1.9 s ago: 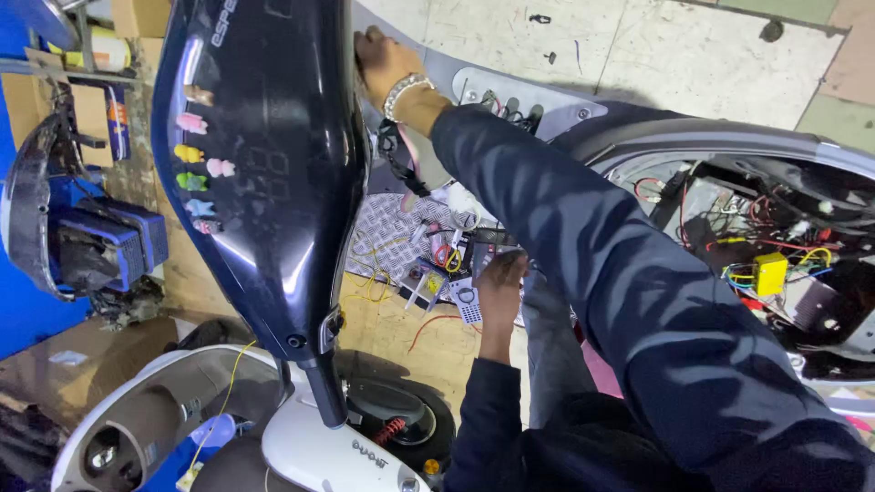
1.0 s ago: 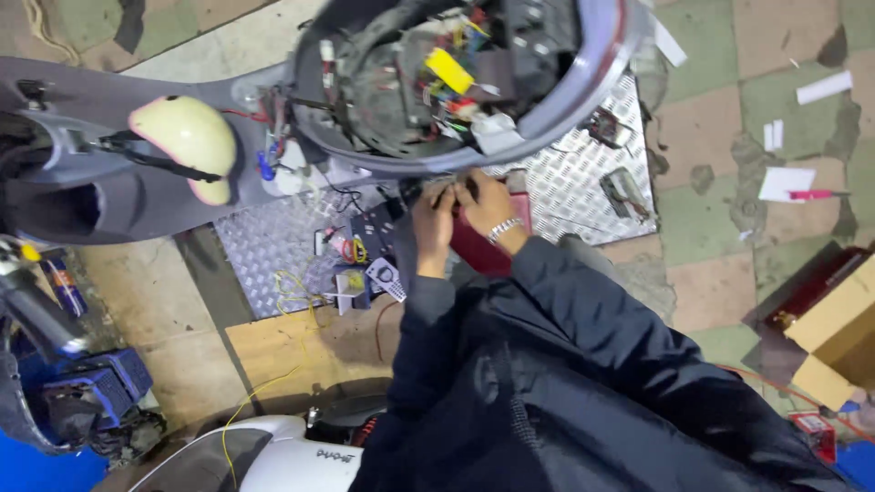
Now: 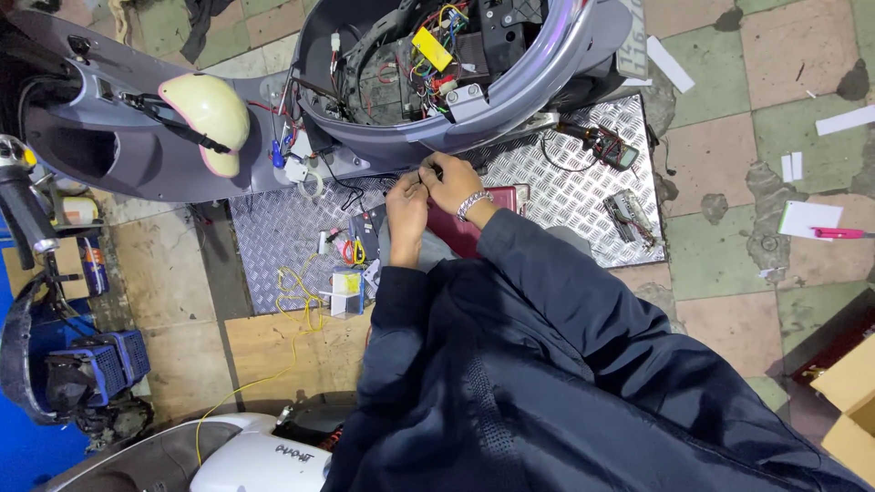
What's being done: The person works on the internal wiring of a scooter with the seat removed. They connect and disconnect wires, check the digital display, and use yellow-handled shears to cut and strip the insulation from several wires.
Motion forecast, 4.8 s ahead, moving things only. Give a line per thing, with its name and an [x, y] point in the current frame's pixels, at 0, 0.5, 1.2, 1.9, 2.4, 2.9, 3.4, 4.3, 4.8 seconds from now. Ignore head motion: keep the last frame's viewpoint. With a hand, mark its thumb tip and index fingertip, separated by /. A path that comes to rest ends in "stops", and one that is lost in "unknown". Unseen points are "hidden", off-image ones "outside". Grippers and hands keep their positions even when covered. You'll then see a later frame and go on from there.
left hand: [427, 180]/[431, 172] [424, 179]/[429, 171] [400, 89]/[401, 89] [415, 86]/[420, 94] [418, 81]/[418, 86] [418, 72]/[421, 81] [423, 73]/[424, 81] stops
right hand: [423, 170]/[423, 163] [420, 168]/[423, 161] [425, 97]/[425, 86] [418, 101]/[425, 104] [417, 101]/[425, 103] [432, 103]/[436, 104] stops

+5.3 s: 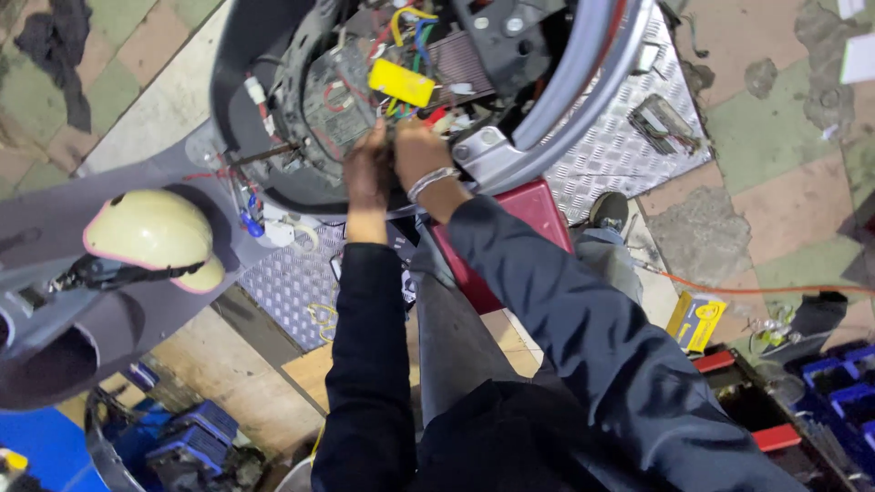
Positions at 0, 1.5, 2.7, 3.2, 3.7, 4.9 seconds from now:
wire bundle with yellow junction box: [401, 85] [402, 88] [428, 58] [375, 76] [331, 97] [362, 57]
left hand: [382, 120]/[386, 126] [380, 126]/[383, 131] [414, 95]/[417, 101] [320, 114]/[325, 117] [293, 181]/[306, 177] [374, 65]/[381, 72]
right hand: [403, 141]/[403, 137] [399, 139]/[398, 140] [412, 117]/[426, 116] [360, 108]/[368, 92] [356, 147]/[382, 136] [452, 126]/[454, 106]

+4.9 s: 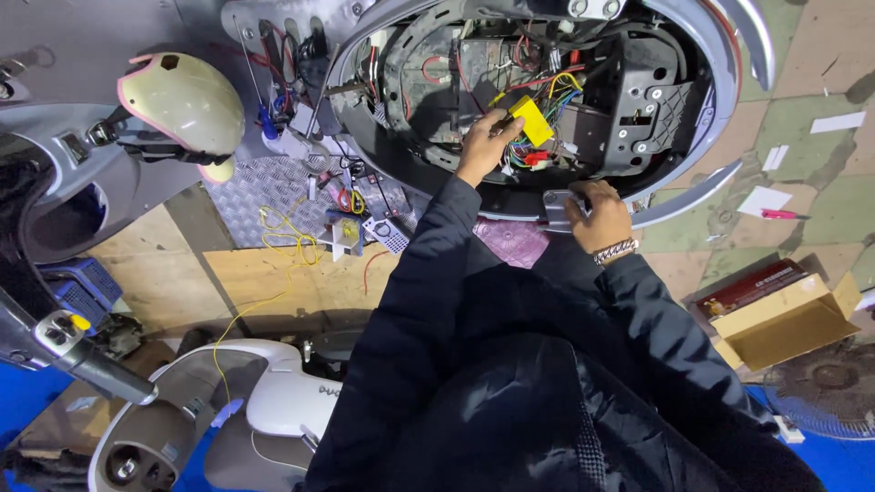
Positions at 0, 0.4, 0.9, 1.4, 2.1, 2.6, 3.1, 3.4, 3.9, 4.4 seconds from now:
wire bundle with yellow junction box: [532, 124] [533, 122] [529, 122] [526, 118] [504, 150] stops
black scooter handlebar with digital display: [48, 328] [48, 328] [48, 328] [48, 328] [48, 328] outside outside outside outside outside
left hand: [522, 117]/[512, 111] [524, 113]/[508, 109] [463, 140]/[460, 137] [462, 145]/[462, 136] [122, 350]/[51, 411] [34, 371]/[25, 383] [37, 370]/[40, 379] [35, 368]/[38, 382] [30, 372]/[30, 374] [28, 373]/[29, 375]
right hand: [565, 201]/[571, 187] [564, 201]/[572, 186] [562, 196]/[571, 183] [559, 194]/[566, 180] [321, 128]/[304, 103] outside outside outside outside outside

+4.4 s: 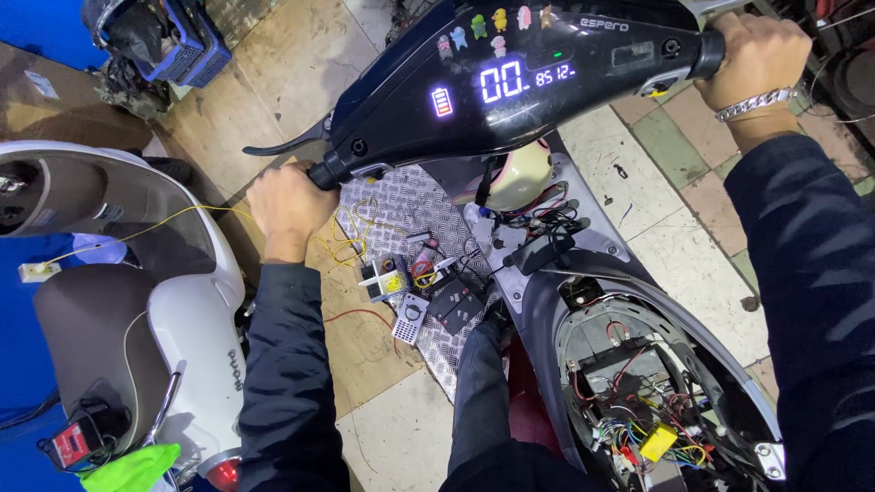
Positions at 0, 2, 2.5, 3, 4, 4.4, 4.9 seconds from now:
black scooter handlebar with digital display: [509, 79] [511, 87] [495, 99] [412, 125] hidden hidden hidden
left hand: [331, 186]/[315, 179] [331, 190]/[296, 143] [332, 192]/[295, 151] [358, 207]/[294, 160] [601, 406]/[600, 405] [601, 408]/[597, 408] [603, 440]/[620, 434]

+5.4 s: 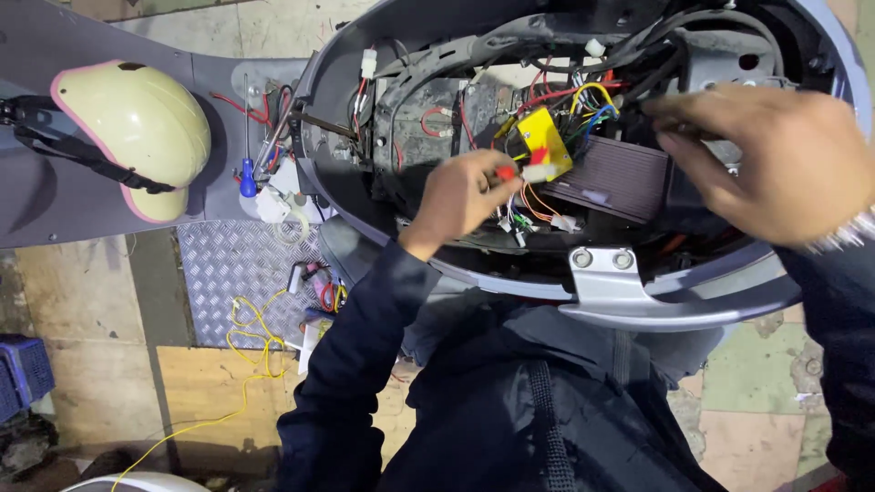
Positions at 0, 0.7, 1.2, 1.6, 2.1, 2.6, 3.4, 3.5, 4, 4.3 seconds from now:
wire bundle with yellow junction box: [543, 148] [540, 148] [537, 147] [539, 150] [542, 149] [547, 145] [562, 70] [562, 60] [539, 63] [548, 91]
left hand: [518, 187]/[514, 172] [507, 179]/[503, 173] [511, 178]/[502, 170] [485, 163]/[485, 161] [479, 160]/[480, 159] [530, 139]/[502, 90] [552, 113]/[551, 96] [552, 116]/[557, 91] [427, 88]/[436, 82] [458, 128]/[468, 125]
right hand: [670, 137]/[652, 111] [613, 200]/[615, 204] [634, 100]/[637, 81] [642, 105]/[641, 87] [623, 122]/[618, 115] [637, 111]/[630, 96] [569, 97]/[575, 69] [555, 105]/[553, 89] [559, 124]/[552, 110] [560, 124]/[556, 116]

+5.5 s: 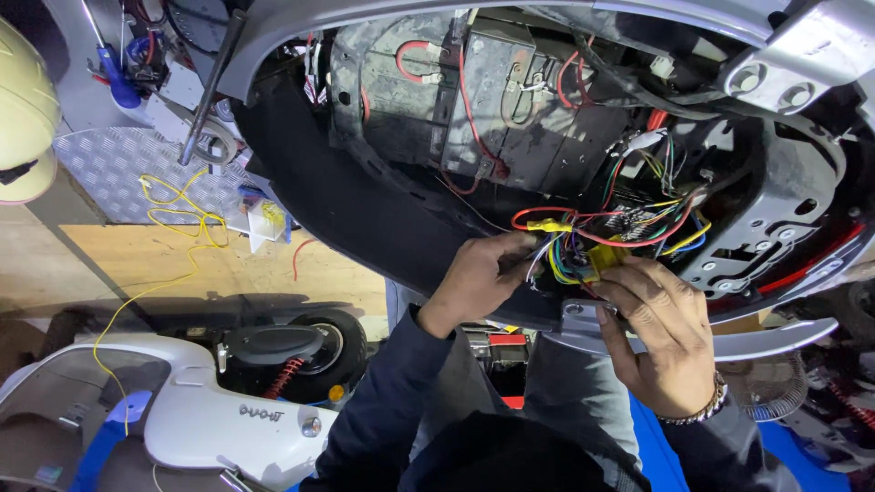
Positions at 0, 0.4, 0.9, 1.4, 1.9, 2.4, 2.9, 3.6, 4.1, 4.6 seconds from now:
wire bundle with yellow junction box: [602, 256] [601, 255] [604, 255] [606, 249] [592, 232] [571, 216] [571, 215] [599, 219] [601, 199] [637, 247]
ribbed metal controller box: hidden hidden hidden hidden hidden [637, 235] [614, 241] hidden hidden hidden
left hand: [533, 266]/[542, 244] [533, 266]/[539, 245] [549, 202]/[559, 182] [568, 256]/[577, 238] [560, 212]/[553, 218] [533, 206]/[538, 174] [566, 192]/[561, 167] [573, 191]/[573, 188] [596, 147]/[584, 149] [625, 230]/[621, 220]
right hand: [603, 306]/[598, 286] [600, 303]/[596, 285] [602, 308]/[597, 288] [596, 310]/[592, 281] [586, 307]/[594, 270] [612, 308]/[619, 273] [580, 279]/[626, 223] [587, 278]/[636, 223] [588, 259]/[666, 204] [627, 282]/[643, 248]

